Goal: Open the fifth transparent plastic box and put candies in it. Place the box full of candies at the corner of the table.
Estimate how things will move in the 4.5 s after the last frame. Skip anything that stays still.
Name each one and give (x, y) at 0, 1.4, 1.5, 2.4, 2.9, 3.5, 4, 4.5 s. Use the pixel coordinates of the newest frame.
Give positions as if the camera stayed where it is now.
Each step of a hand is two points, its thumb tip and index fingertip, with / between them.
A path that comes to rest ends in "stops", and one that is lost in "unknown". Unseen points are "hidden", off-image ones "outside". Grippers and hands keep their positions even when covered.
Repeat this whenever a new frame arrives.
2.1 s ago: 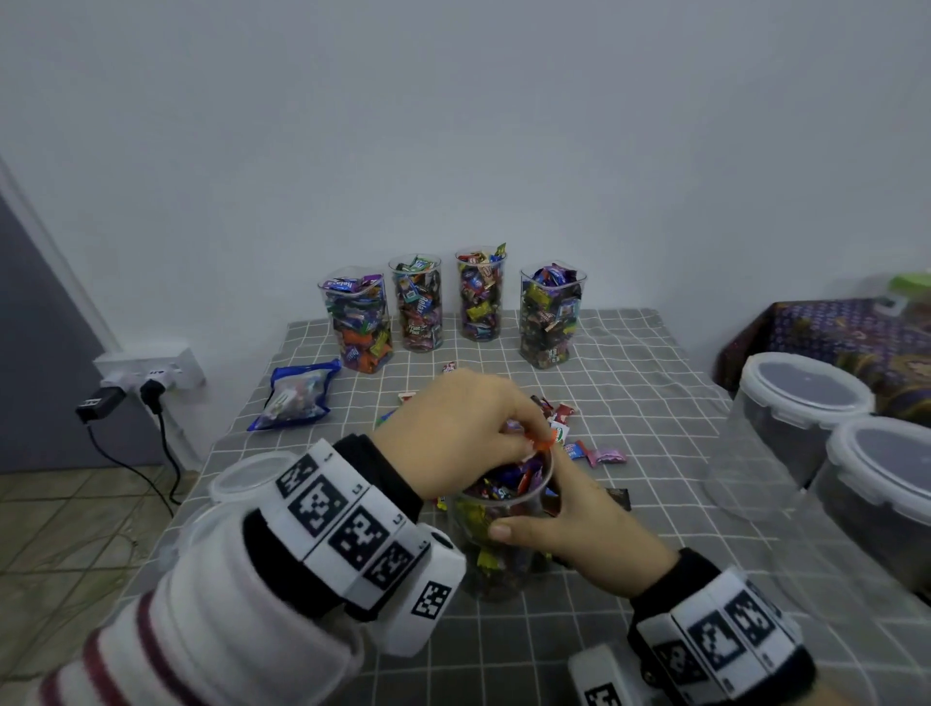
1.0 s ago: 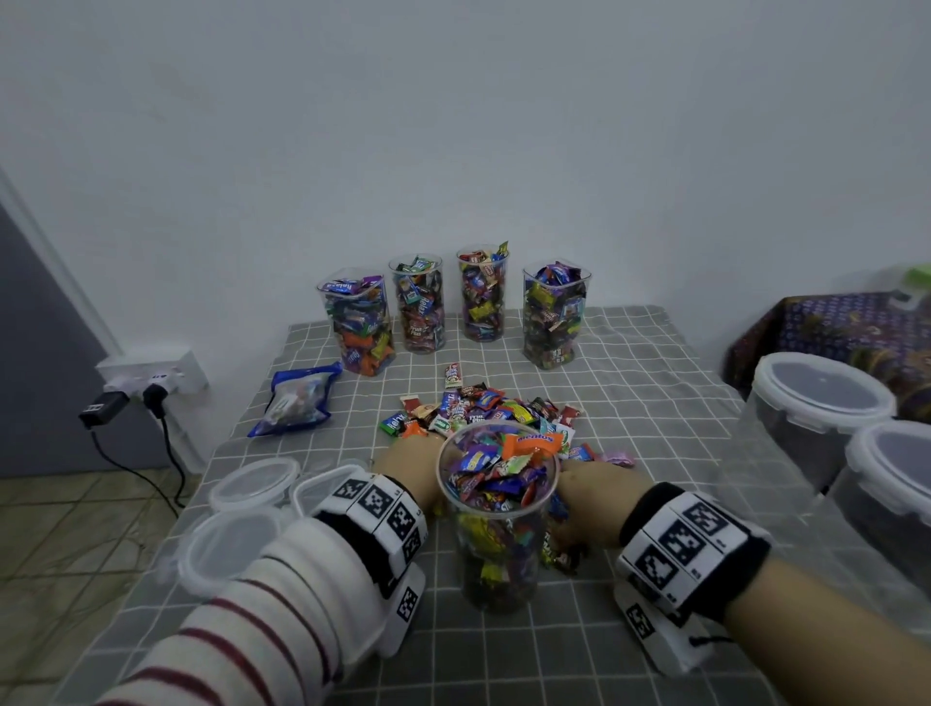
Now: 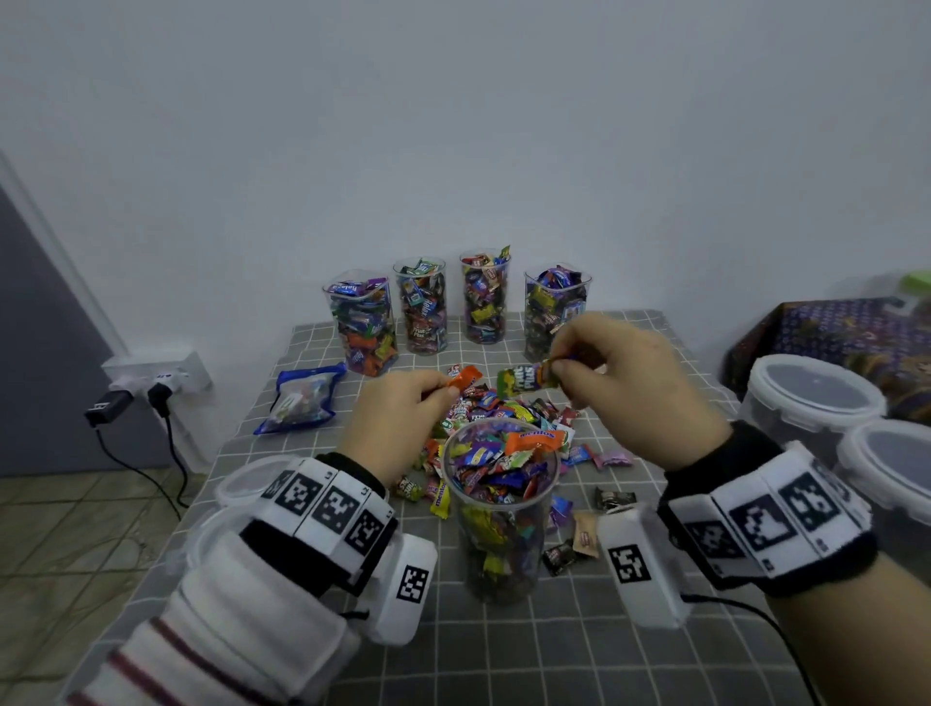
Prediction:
handful of wrapped candies: (463, 378) (497, 414) (502, 416) hidden hidden hidden hidden hidden
left hand: (454, 383)/(463, 385) (488, 397)/(514, 366) (495, 399)/(525, 369) (538, 430)/(549, 407) (557, 448)/(555, 445) (523, 457)/(539, 445) (536, 500)/(491, 379) (526, 536)/(495, 423)
right hand: (553, 362)/(550, 368) (487, 531)/(502, 434) (488, 530)/(502, 434) (487, 531)/(504, 439) (492, 535)/(504, 432) (496, 536)/(507, 441) (538, 496)/(550, 443) (549, 508)/(574, 454)

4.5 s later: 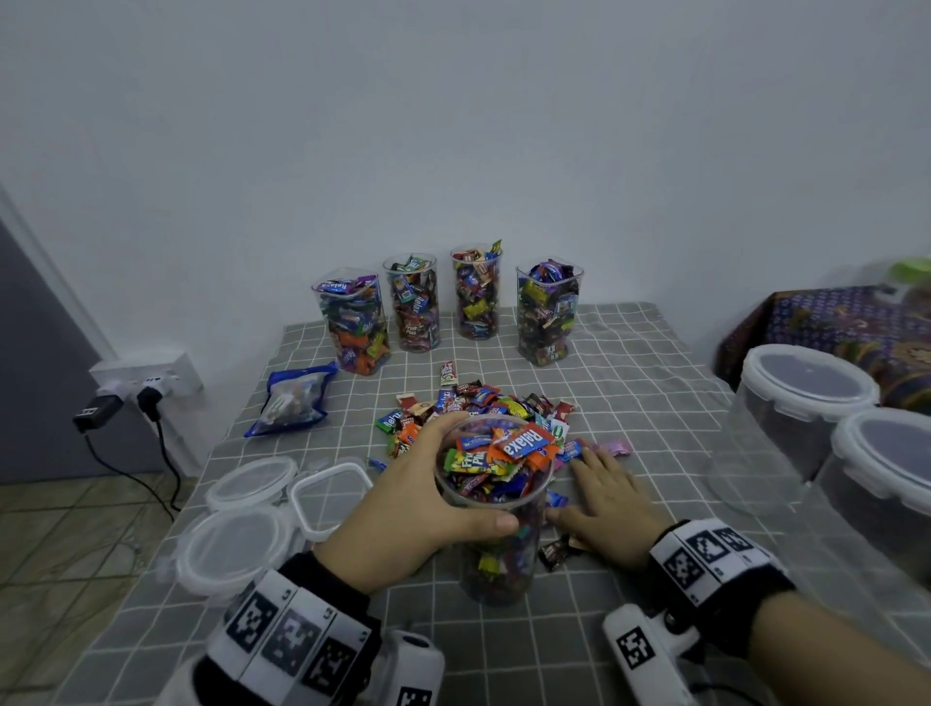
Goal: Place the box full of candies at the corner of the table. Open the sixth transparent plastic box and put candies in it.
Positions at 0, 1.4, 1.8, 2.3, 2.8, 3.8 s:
clear round plastic container: (498, 509) (481, 321) stops
clear round plastic container: (775, 437) (775, 437) (775, 437) (775, 437) (781, 433) (639, 394)
round white-rimmed snap lid: (810, 378) (810, 378) (810, 378) (810, 378) (812, 376) (649, 331)
left hand: (520, 535)/(487, 420) (502, 294)/(458, 273) (513, 274)/(460, 232) (683, 336)/(678, 281) (795, 417)/(780, 341) (668, 392)/(623, 309)
right hand: (545, 504)/(568, 449) (541, 506)/(562, 447) (556, 507)/(563, 446) (552, 520)/(571, 454) (613, 549)/(635, 537) (611, 587)/(638, 546)

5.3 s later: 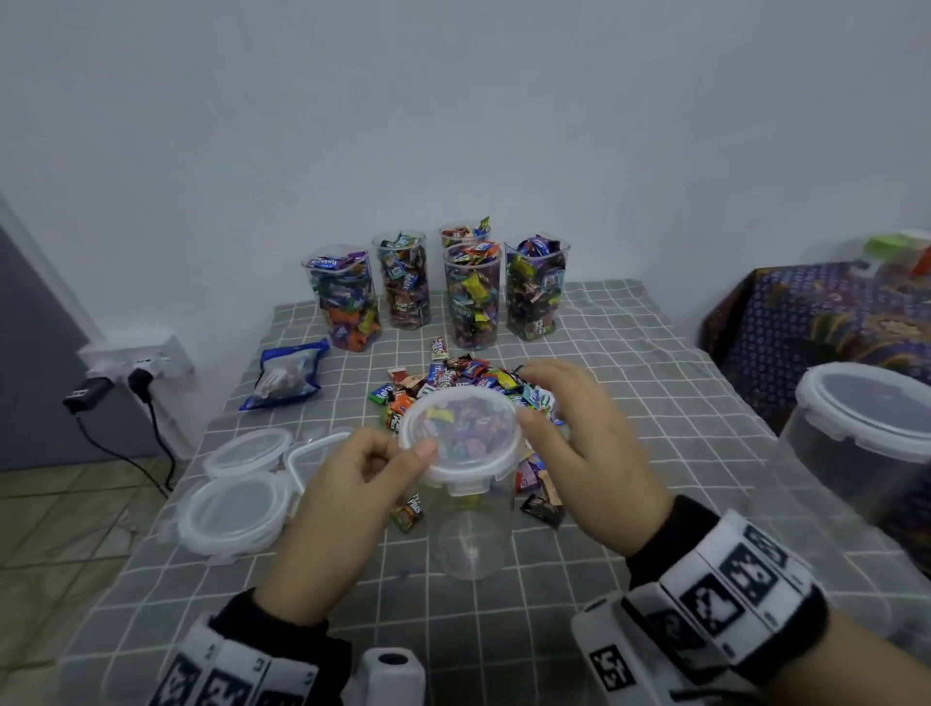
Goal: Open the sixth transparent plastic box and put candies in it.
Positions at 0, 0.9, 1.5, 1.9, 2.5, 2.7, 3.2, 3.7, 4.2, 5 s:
round white-rimmed snap lid: (463, 432) (463, 423) (456, 421) (518, 328) (652, 405) (658, 409) (671, 419) stops
left hand: (446, 439)/(417, 462) (410, 410)/(408, 457) (489, 517)/(455, 420) (505, 503)/(455, 403) (503, 505)/(453, 403) (484, 533)/(445, 402) (444, 445)/(432, 358) (453, 430)/(463, 382) (434, 398)/(438, 394) (419, 333)/(426, 326)
right hand: (518, 402)/(503, 371) (473, 369)/(505, 408) (436, 500)/(445, 373) (486, 362)/(524, 291) (630, 417)/(688, 394) (588, 412)/(638, 365) (484, 437)/(492, 355) (474, 434)/(466, 384) (503, 395)/(493, 400) (506, 321)/(497, 317)

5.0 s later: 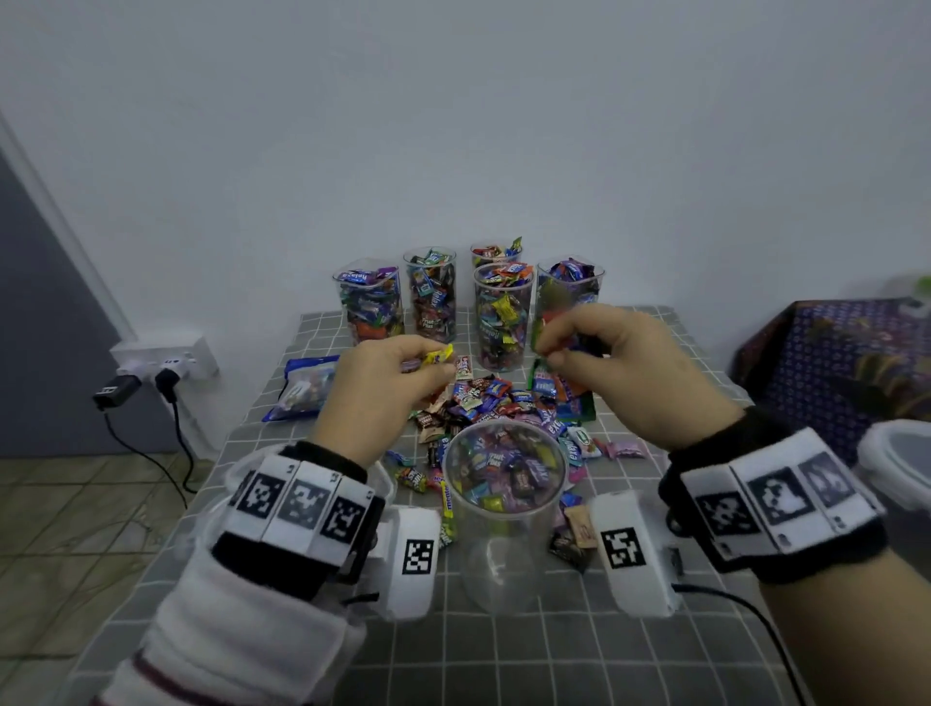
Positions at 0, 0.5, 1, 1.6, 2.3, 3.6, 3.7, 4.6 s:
handful of wrapped candies: (438, 355) (449, 379) (477, 383) (531, 429) hidden hidden hidden hidden
handful of wrapped candies: (554, 364) (494, 432) hidden hidden hidden hidden hidden hidden
left hand: (452, 362)/(461, 355) (467, 387)/(477, 373) (501, 388)/(510, 373) (551, 445)/(576, 425) (473, 388)/(488, 371) unknown
right hand: (545, 356)/(539, 355) (496, 465)/(479, 467) (493, 521)/(530, 398) (491, 529)/(531, 423) (498, 551)/(520, 435) (522, 465)/(514, 457) (524, 460)/(517, 460) (535, 369)/(535, 372)

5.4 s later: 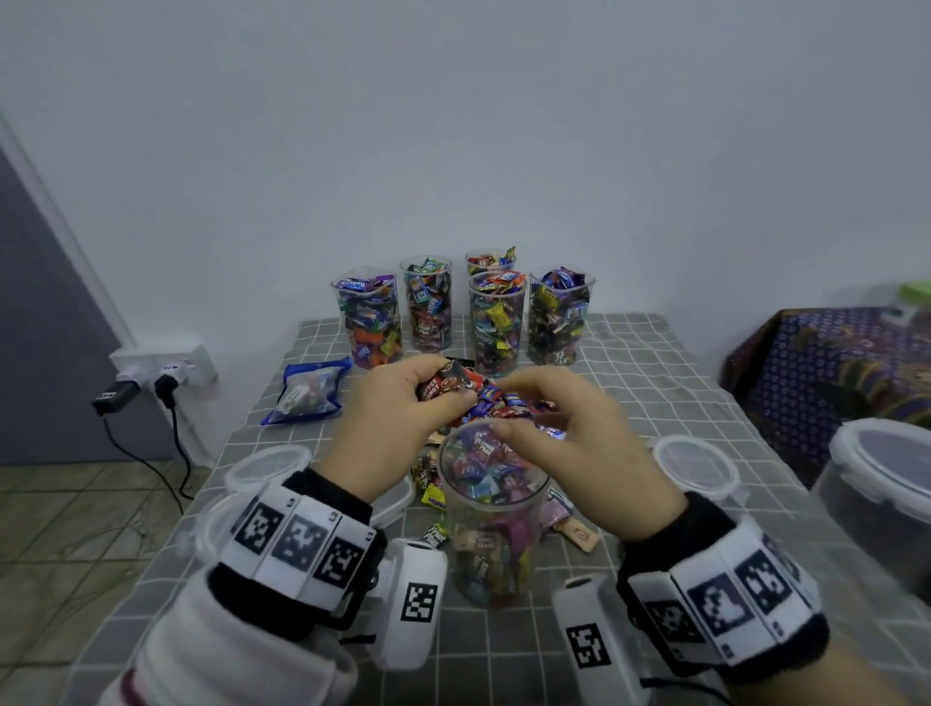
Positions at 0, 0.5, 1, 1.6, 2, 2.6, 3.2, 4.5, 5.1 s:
handful of wrapped candies: (448, 381) (496, 438) hidden hidden hidden hidden hidden hidden hidden
handful of wrapped candies: hidden hidden hidden hidden hidden hidden hidden (510, 422) (501, 554)
left hand: (480, 392)/(477, 388) (517, 456)/(527, 428) (438, 387)/(454, 383) (444, 534)/(476, 467) (442, 503)/(469, 446) (464, 503)/(487, 467) (446, 474)/(447, 479) (469, 398)/(472, 398) (482, 406)/(486, 410)
right hand: (484, 430)/(490, 390) (484, 540)/(500, 445) (484, 549)/(509, 440) (623, 542)/(612, 498) (545, 526)/(524, 462) (509, 511)/(495, 471) (534, 465)/(528, 463) (493, 436)/(480, 422) (503, 465)/(515, 401)

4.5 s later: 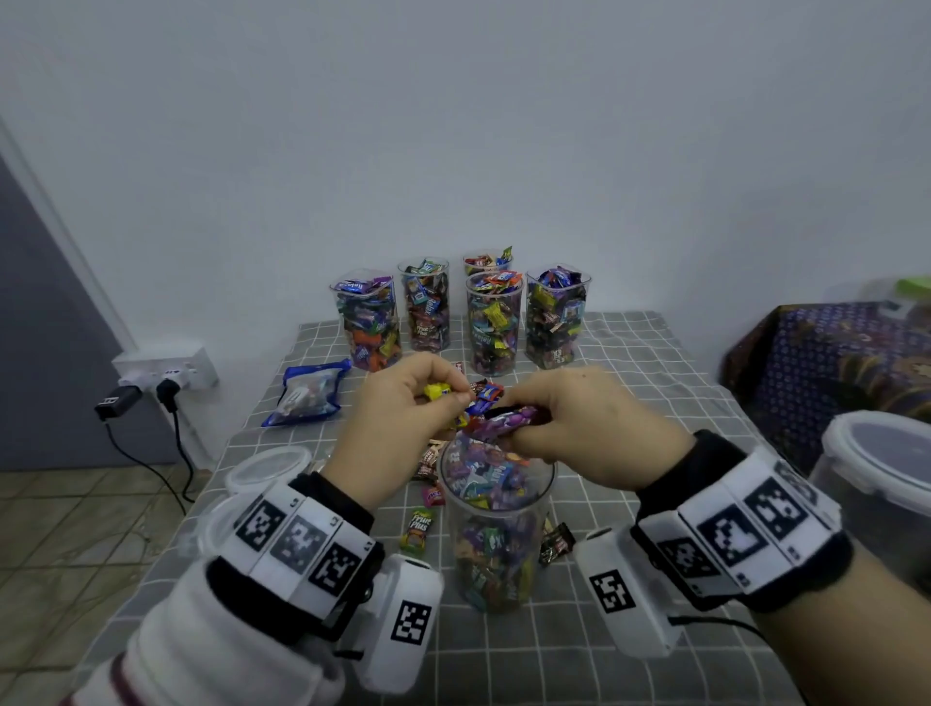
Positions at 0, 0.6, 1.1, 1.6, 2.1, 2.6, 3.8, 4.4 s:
handful of wrapped candies: (438, 392) (449, 400) (480, 425) hidden hidden hidden hidden hidden
handful of wrapped candies: (505, 419) (497, 549) hidden hidden hidden hidden hidden hidden
left hand: (465, 396)/(467, 396) (478, 403)/(481, 407) (512, 429)/(522, 429) (490, 400)/(500, 393) (470, 418)/(463, 388) (472, 422)/(426, 395) (418, 537)/(437, 483) (430, 490)/(424, 496)
right hand: (489, 433)/(476, 420) (498, 462)/(511, 399) (492, 524)/(503, 428) (491, 529)/(505, 430) (547, 480)/(553, 410) (540, 455)/(556, 432) (530, 542)/(513, 505) (545, 497)/(536, 494)

